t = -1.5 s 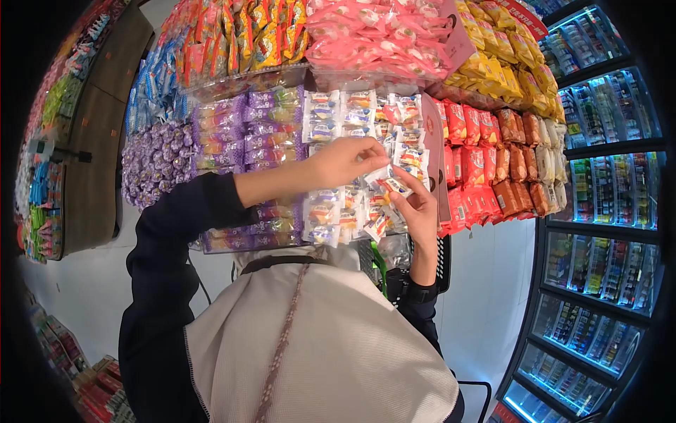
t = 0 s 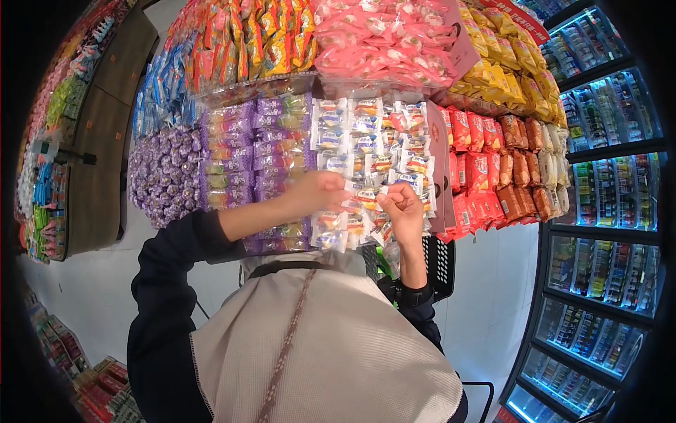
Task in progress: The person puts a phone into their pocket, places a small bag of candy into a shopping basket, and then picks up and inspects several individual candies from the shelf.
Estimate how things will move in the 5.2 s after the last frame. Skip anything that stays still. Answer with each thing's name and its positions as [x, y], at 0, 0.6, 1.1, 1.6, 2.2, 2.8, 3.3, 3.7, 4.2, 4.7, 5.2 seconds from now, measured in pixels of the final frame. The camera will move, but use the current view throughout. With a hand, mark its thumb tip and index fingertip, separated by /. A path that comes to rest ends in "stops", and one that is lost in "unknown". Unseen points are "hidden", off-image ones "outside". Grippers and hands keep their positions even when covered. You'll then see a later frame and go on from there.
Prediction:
white candy packet with red-orange print: [364, 197] [354, 208] [347, 208] [335, 164] stops
white candy packet with blue print: [408, 180] [408, 180] [408, 180] [408, 180] [408, 180] [403, 183] [357, 200] [334, 207] [326, 220] [302, 211] [300, 222]
left hand: [348, 194]/[346, 197] [342, 211]/[341, 204] [333, 215]/[342, 193] [330, 170]/[334, 151] [333, 192]/[334, 175] [316, 202]/[314, 188] [343, 203]/[344, 187] [319, 207]/[323, 198] [309, 218]/[316, 209] [285, 205]/[294, 197] [277, 222]/[282, 210]
right hand: [378, 196]/[384, 192] [366, 207]/[368, 195] [356, 207]/[358, 196] [384, 199]/[381, 191] [411, 190]/[417, 174] [411, 194]/[413, 174] [363, 214]/[361, 190] [344, 216]/[353, 188] [338, 222]/[338, 211] [314, 212]/[314, 194] [316, 221]/[319, 210]

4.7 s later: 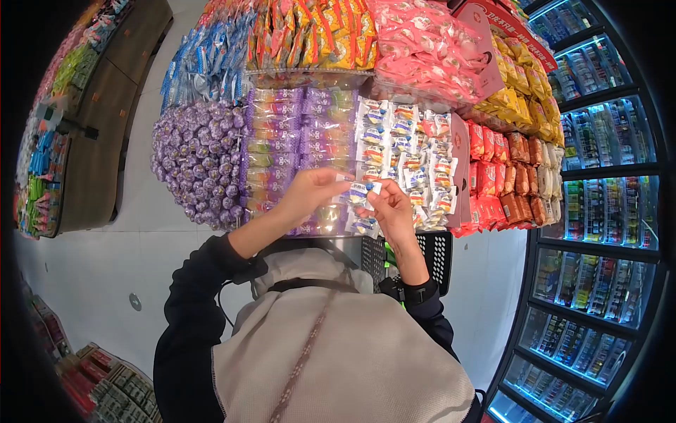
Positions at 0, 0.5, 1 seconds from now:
white candy packet with blue print: [362, 192] [354, 204] [386, 191]
left hand: [345, 186]/[351, 180] [331, 202]/[335, 191] [318, 199]/[321, 191]
right hand: [370, 195]/[369, 179] [364, 205]/[367, 195] [391, 193]/[396, 183]

